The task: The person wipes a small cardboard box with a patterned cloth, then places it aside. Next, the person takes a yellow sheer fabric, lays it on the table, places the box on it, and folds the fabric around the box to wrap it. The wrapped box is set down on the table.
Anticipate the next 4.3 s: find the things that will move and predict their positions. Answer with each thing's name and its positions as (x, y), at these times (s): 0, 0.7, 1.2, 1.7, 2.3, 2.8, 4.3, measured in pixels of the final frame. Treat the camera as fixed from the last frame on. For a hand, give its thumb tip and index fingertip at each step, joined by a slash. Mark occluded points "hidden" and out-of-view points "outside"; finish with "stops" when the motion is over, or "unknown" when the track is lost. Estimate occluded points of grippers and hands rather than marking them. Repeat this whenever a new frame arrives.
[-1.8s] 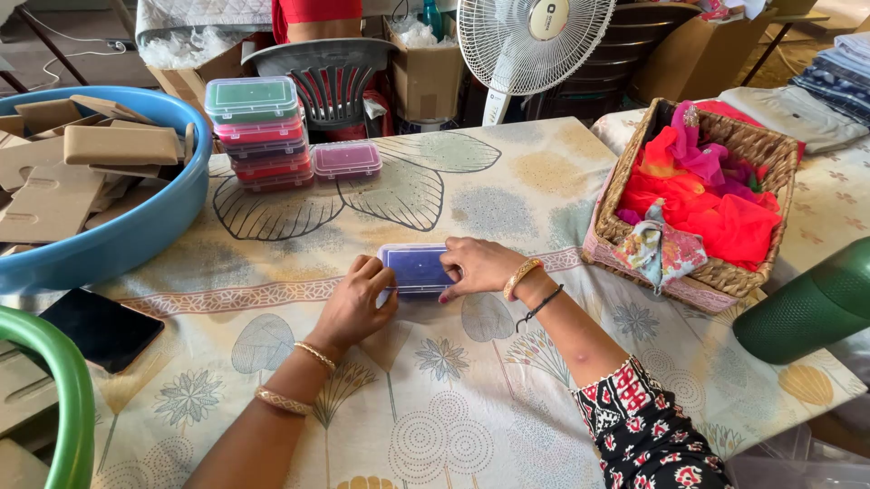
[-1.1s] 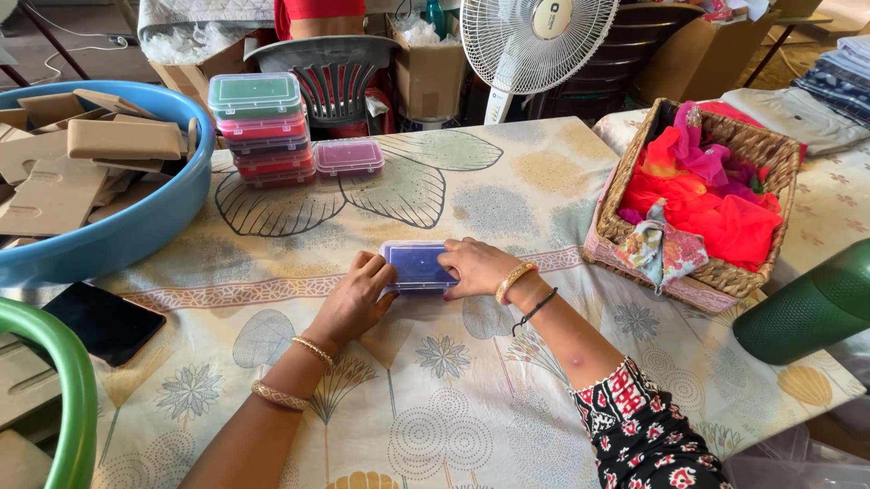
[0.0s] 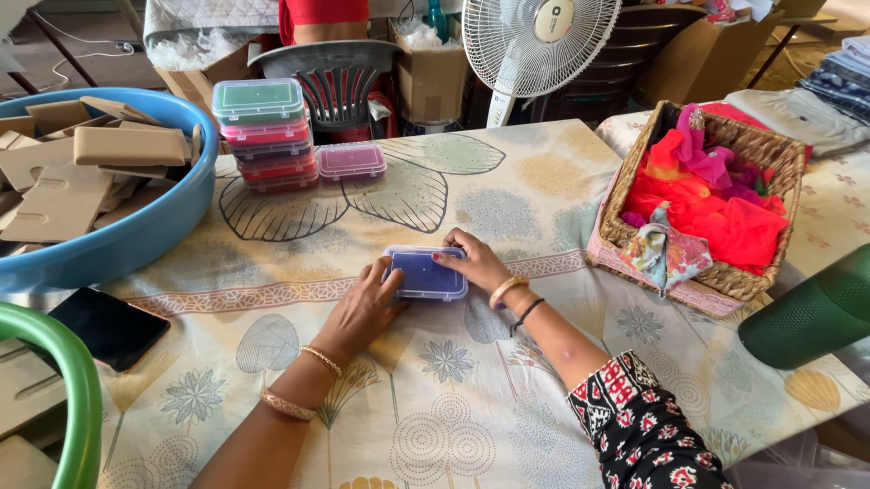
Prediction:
clear plastic case with blue-purple contents: (426, 273) (399, 249) (362, 150) (353, 144) stops
floral patterned cloth: (666, 253) (666, 253) (666, 253) (666, 253) (666, 253) (666, 253) (678, 309)
left hand: (403, 305)/(400, 275) (380, 276)/(386, 251) (349, 166)/(356, 148) (339, 169)/(343, 154) (400, 257)/(382, 227) (450, 352)/(429, 296) (446, 345)/(432, 291)
right hand: (434, 259)/(448, 251) (451, 229)/(437, 246) (429, 253)/(426, 258) (431, 256)/(428, 261) (430, 261)/(428, 263) (434, 277)/(433, 270) (716, 263)/(723, 252)

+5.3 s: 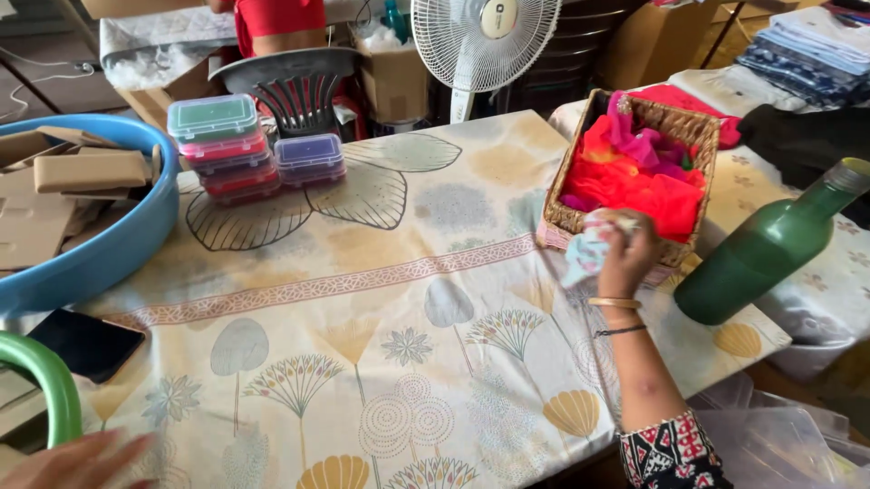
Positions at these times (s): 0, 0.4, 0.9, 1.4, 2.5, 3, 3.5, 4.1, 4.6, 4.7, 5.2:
floral patterned cloth: (587, 250) (574, 268) (535, 273) (521, 274) (509, 277) (374, 271) (327, 318) (350, 303) (340, 294) (334, 300) (300, 305)
small brown cardboard box: hidden outside outside outside (342, 312) (342, 312) (318, 327) (306, 331) stops
left hand: (128, 471)/(139, 446) outside outside outside (509, 434)/(497, 427) (392, 381)/(372, 365) (339, 352)/(311, 297) (306, 302)/(301, 299) (311, 308)/(305, 306) (326, 308)/(326, 307) (328, 317)/(333, 302)
right hand: (617, 224)/(612, 218) (578, 213)/(599, 237) (531, 269)/(524, 239) (520, 267)/(520, 252) (506, 277)/(500, 251) (381, 250)/(365, 234) (334, 324)/(311, 319) (357, 258)/(343, 258) (369, 235)/(353, 228) (360, 241)/(344, 234) (344, 283)/(347, 273)

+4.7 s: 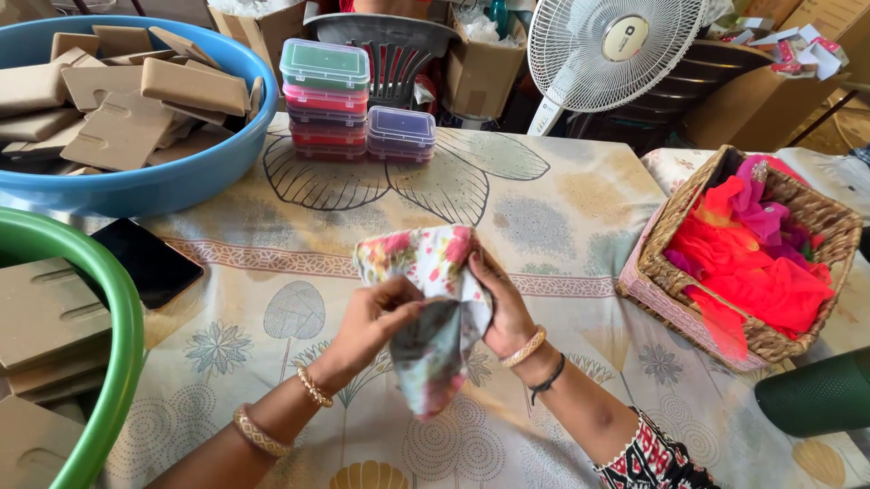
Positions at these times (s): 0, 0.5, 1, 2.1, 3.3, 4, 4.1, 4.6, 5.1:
floral patterned cloth: (430, 306) (393, 297) (393, 332) (410, 304) (416, 301) (420, 340) (433, 310) (418, 311) (408, 322)
small brown cardboard box: (396, 328) (396, 328) (396, 328) (396, 328) (396, 328) (396, 328) (396, 328) (407, 333) (414, 326)
left hand: (416, 310)/(414, 308) (411, 318)/(416, 303) (410, 320)/(416, 308) (397, 289)/(392, 233) (399, 274)/(373, 223) (417, 321)/(431, 314) (411, 306)/(418, 282) (411, 356)/(397, 292) (409, 356)/(402, 274)
right hand: (476, 257)/(457, 243) (448, 294)/(452, 283) (451, 294)/(453, 289) (455, 289)/(449, 254) (447, 297)/(435, 265) (433, 346)/(407, 316) (435, 320)/(421, 297) (424, 330)/(399, 324) (431, 337)/(406, 334)

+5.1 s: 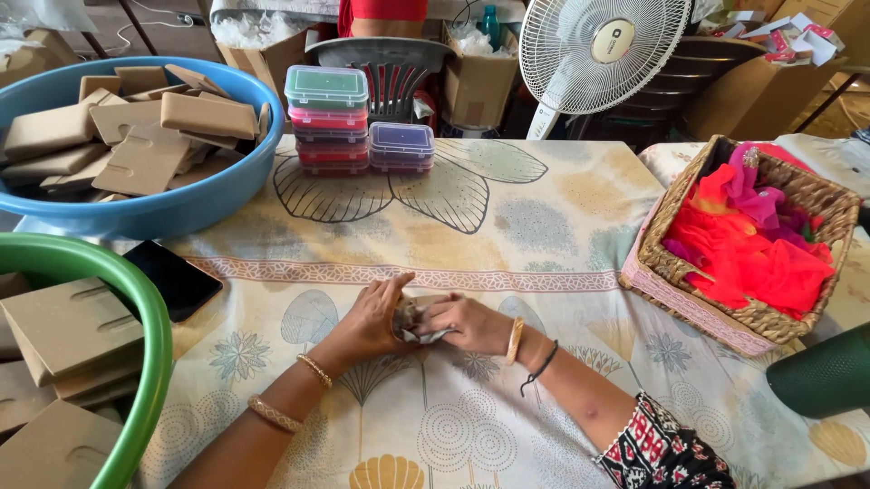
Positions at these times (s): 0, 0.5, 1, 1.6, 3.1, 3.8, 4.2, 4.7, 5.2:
floral patterned cloth: (419, 319) (445, 303) (429, 309) (430, 317) (478, 267) (413, 322) (442, 275) (449, 302) (501, 275)
small brown cardboard box: (424, 323) (420, 319) (420, 323) (429, 327) (464, 307) (445, 276) (448, 293) (464, 333) (462, 292)
left hand: (421, 352)/(410, 273) (426, 357)/(411, 275) (424, 351)/(412, 273) (429, 354)/(414, 269) (435, 321)/(439, 309) (389, 283)/(421, 301) (402, 287)/(433, 308) (428, 320)/(445, 348) (428, 314)/(438, 287)
right hand: (441, 332)/(418, 331) (448, 324)/(444, 317) (423, 336)/(407, 328) (438, 333)/(416, 332) (489, 254)/(476, 267) (423, 356)/(396, 344) (454, 314)/(441, 305) (444, 306)/(455, 301) (508, 245)/(497, 267)

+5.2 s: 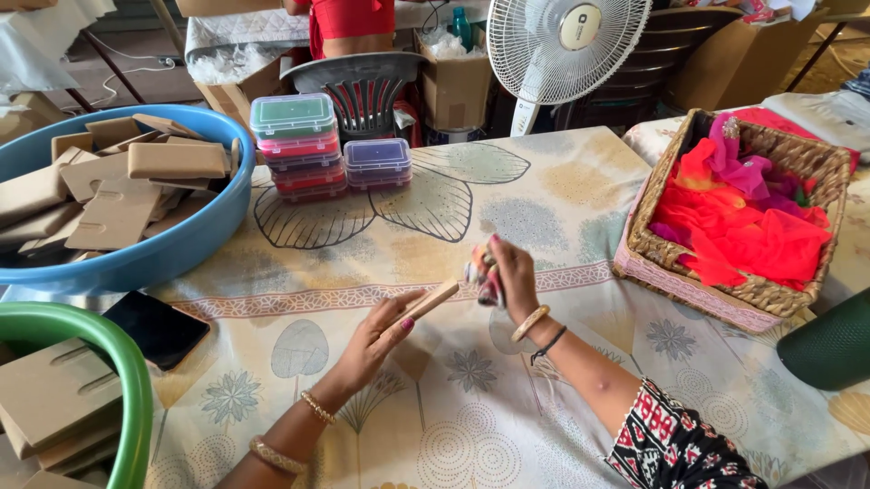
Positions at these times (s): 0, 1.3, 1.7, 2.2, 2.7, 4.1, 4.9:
floral patterned cloth: (484, 276) (436, 345) (450, 298) (414, 301) (458, 344) (411, 300) (454, 338)
small brown cardboard box: (424, 304) (414, 331) (428, 329) (414, 334) (422, 329) stops
left hand: (412, 324)/(421, 295) (418, 359)/(402, 277) (423, 363)/(403, 280) stops
right hand: (487, 245)/(479, 268) (455, 347)/(429, 351) (454, 310)/(435, 309) (420, 335)/(396, 315) (471, 340)/(450, 349) (429, 323)/(413, 298) (463, 345)/(445, 343)

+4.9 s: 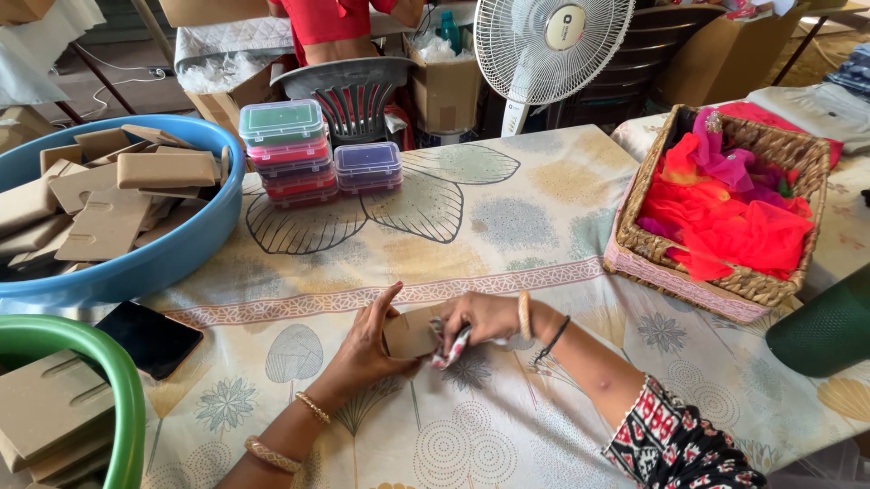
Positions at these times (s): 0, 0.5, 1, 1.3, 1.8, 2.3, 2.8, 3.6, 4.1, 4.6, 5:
floral patterned cloth: (450, 341) (478, 294) (474, 292) (470, 290) (468, 291) (449, 300) (446, 300) (506, 300) (418, 259) (377, 280) (376, 276)
small brown cardboard box: (415, 333) (408, 314) (421, 287) stops
small brown cardboard box: (46, 398) (46, 398) (46, 398) (46, 398) (71, 390) (72, 380) (352, 263) (403, 278) (384, 285) (367, 294) (371, 291)
left hand: (420, 368)/(398, 282) (402, 343)/(378, 269) (403, 311)/(398, 266) (339, 270)/(339, 258) (98, 383)/(91, 336) (112, 343)/(85, 311) (340, 231)/(318, 221) (391, 306)/(368, 257) (396, 306)/(364, 252) (392, 306)/(358, 246) (393, 301)/(361, 245)
right hand: (460, 348)/(442, 346) (458, 275)/(452, 280) (459, 268)/(453, 268) (458, 267)/(457, 277) (456, 273)/(452, 273) (432, 315)/(432, 272) (431, 311)/(442, 278) (489, 302)/(484, 269) (413, 253)/(408, 237) (402, 293)/(376, 286) (398, 285)/(375, 279)

